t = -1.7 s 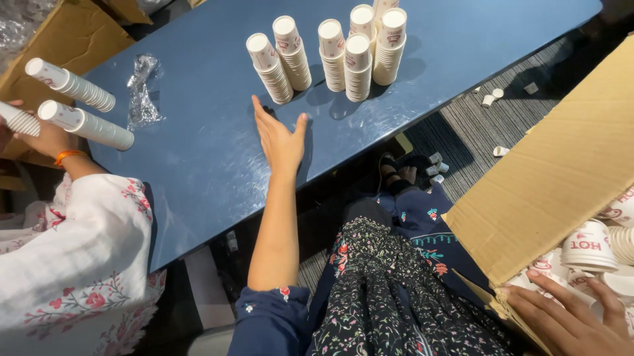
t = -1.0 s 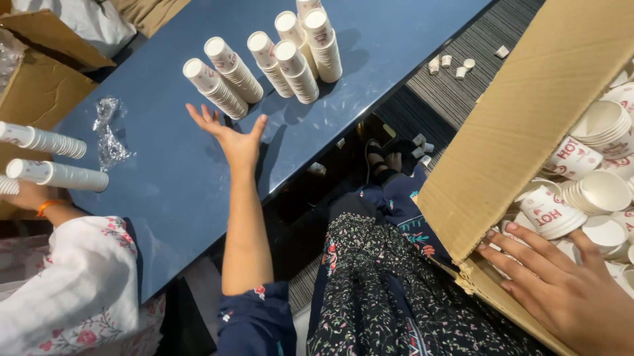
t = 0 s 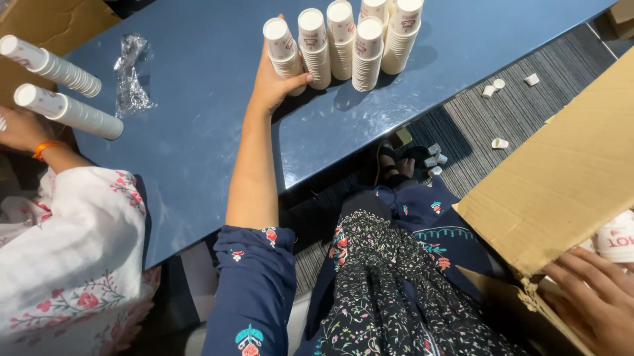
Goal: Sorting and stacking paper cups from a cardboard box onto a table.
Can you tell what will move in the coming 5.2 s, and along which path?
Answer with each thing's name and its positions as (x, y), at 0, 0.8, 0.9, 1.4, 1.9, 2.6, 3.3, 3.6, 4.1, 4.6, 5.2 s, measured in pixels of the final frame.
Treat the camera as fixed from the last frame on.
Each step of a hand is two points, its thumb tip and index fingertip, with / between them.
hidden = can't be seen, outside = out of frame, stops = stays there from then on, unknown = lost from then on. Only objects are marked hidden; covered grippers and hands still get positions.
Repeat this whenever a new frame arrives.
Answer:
tall stack of paper cups: (284, 55) (391, 78) (402, 93) stops
tall stack of paper cups: (315, 49) (418, 78) stops
left hand: (315, 80)/(280, 18) (314, 113)/(257, 57) (311, 118)/(253, 72) (471, 223)/(459, 193) outside outside outside outside outside outside outside
right hand: (551, 292)/(548, 261) (549, 287)/(550, 269) (554, 289)/(549, 264) outside outside outside outside outside outside outside outside

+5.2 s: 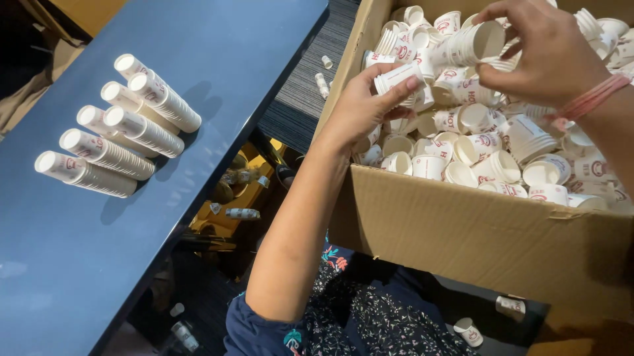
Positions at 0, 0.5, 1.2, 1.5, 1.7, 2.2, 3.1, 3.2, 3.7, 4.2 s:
short stack of nested paper cups: (399, 81) (404, 79) (413, 94) (410, 93) (412, 93) (412, 95) (410, 93) (414, 93) (399, 80) (404, 86)
few nested paper cups: (470, 45) (485, 41) (447, 96) (458, 82) (475, 82) (451, 110) hidden hidden hidden hidden
few nested paper cups: hidden hidden hidden hidden hidden hidden hidden hidden (479, 87) (487, 35)
left hand: (415, 79)/(412, 67) (421, 79)/(415, 65) (428, 97)/(422, 87) (425, 98)/(420, 89) (426, 98)/(420, 88) (428, 100)/(422, 92) (427, 104)/(423, 79) (425, 106)/(423, 80) (405, 74)/(404, 69) (407, 71)/(411, 79)
right hand: (476, 67)/(485, 20) (490, 51)/(507, 18) (463, 110)/(442, 77) (465, 102)/(464, 67) (468, 85)/(469, 63) (465, 111)/(462, 84) (458, 98)/(440, 68) (454, 106)/(430, 77) (500, 88)/(493, 66) (506, 30)/(509, 31)

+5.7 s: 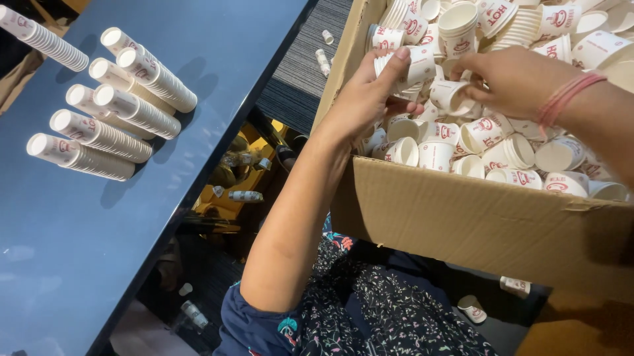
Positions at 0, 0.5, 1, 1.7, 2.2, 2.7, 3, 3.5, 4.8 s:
short stack of nested paper cups: (408, 66) (408, 76) (411, 78) (419, 80) (418, 71) (425, 72) (425, 83) (405, 64) (410, 68)
white printed paper cup: (452, 97) (458, 63) (482, 39) (432, 79) hidden hidden hidden hidden hidden
white printed paper cup: hidden hidden hidden (462, 58) (476, 46) (481, 42) (455, 63) (420, 54) hidden
left hand: (405, 52)/(407, 54) (404, 48)/(413, 63) (408, 54)/(415, 65) (425, 96)/(408, 62) (403, 79)/(401, 51) (409, 75)/(407, 57) (418, 92)/(412, 70) (403, 68)/(393, 51) (412, 69)/(400, 53)
right hand: (462, 104)/(448, 71) (477, 49)/(478, 40) (481, 38)/(467, 33) (459, 74)/(449, 43) (453, 64)/(469, 33) (468, 47)/(488, 25) (452, 74)/(464, 50) (460, 56)/(449, 19) (459, 53)/(433, 34)

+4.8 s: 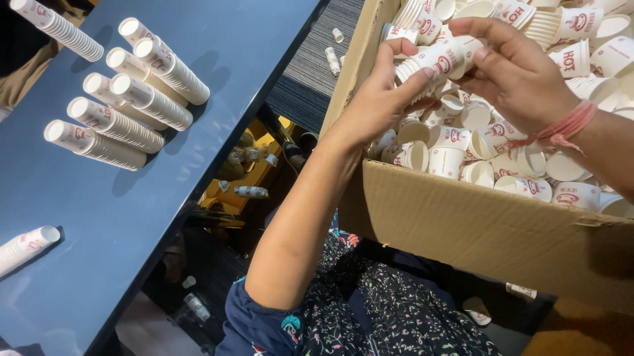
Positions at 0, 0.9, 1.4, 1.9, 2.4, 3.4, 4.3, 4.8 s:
short stack of nested paper cups: (426, 67) (424, 69) (423, 73) (426, 81) (426, 69) (455, 116) (457, 115) (460, 131)
white printed paper cup: (462, 55) (439, 64) hidden hidden hidden hidden hidden hidden
white printed paper cup: hidden (471, 111) (480, 95) (454, 75) (445, 63) hidden hidden hidden
few nested paper cups: hidden hidden hidden hidden hidden (460, 53) (455, 69) (460, 79)
left hand: (428, 69)/(416, 52) (435, 81)/(426, 62) (435, 82)/(426, 65) (445, 85)/(435, 56) (432, 78)/(429, 58) (459, 130)/(471, 100) (461, 136)/(475, 102) (457, 155)/(479, 116)
right hand: (477, 53)/(451, 33) (460, 123)/(455, 102) (475, 90)/(482, 77) (459, 80)/(429, 61) (494, 107)/(481, 104) (485, 43)/(476, 53) (484, 68)/(478, 64) (486, 76)/(486, 65)

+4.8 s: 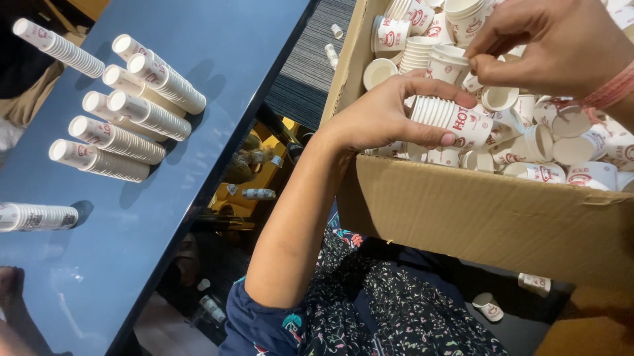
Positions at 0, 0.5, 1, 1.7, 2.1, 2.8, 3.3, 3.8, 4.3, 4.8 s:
short stack of nested paper cups: (451, 121) (448, 107) (419, 53) (411, 51) (417, 48) (433, 74) (435, 82) (443, 92) (442, 98) (422, 70)
few nested paper cups: (449, 66) (438, 59) hidden hidden hidden hidden hidden hidden hidden hidden
white printed paper cup: hidden hidden hidden hidden hidden hidden (465, 39) (480, 36) (482, 41) (491, 41)
left hand: (450, 146)/(470, 104) (452, 126)/(468, 92) (430, 69)/(428, 27) (427, 60)/(421, 33) (432, 53)/(425, 34) (444, 83)/(446, 49) (444, 91)/(449, 61) (449, 111)/(456, 57) (448, 125)/(456, 54) (435, 85)/(425, 32)
right hand: (475, 62)/(475, 51) (483, 70)/(476, 0) (489, 10)/(480, 32) (501, 48)/(503, 20) (489, 74)/(485, 54) (491, 28)/(478, 54) (462, 73)/(442, 50) (471, 38)/(462, 51) (464, 50)/(469, 63) (486, 57)/(471, 45)

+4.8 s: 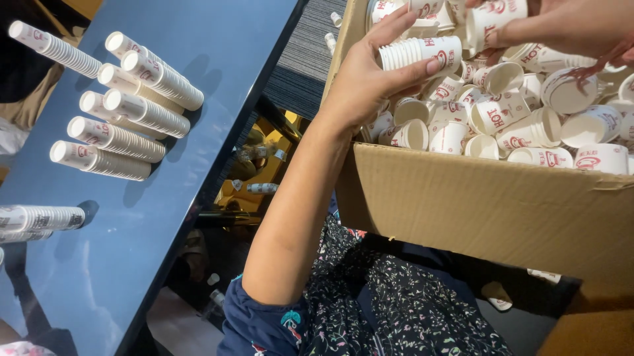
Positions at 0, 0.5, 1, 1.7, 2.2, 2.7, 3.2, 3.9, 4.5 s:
short stack of nested paper cups: (421, 56) (428, 61) (436, 84) (423, 57) (412, 57) (422, 57) (416, 59) (405, 57) (415, 54)
white printed paper cup: (495, 22) (455, 59) hidden hidden hidden hidden hidden hidden hidden
white printed paper cup: hidden hidden (467, 20) (452, 52) hidden hidden hidden hidden hidden
white printed paper cup: hidden hidden hidden hidden hidden hidden (454, 111) (467, 27) (444, 47)
left hand: (434, 72)/(424, 16) (437, 71)/(428, 12) (443, 105)/(451, 41) (433, 69)/(428, 35) (423, 69)/(413, 36) (434, 69)/(424, 35) (428, 71)/(417, 36) (422, 68)/(412, 34) (423, 68)/(410, 32)
right hand: (490, 40)/(474, 28) (449, 93)/(429, 30) (462, 30)/(451, 7) (458, 78)/(448, 17) (443, 122)/(425, 105) (451, 120)/(438, 108) (451, 128)/(444, 98) (466, 26)/(462, 3) (438, 80)/(432, 48)

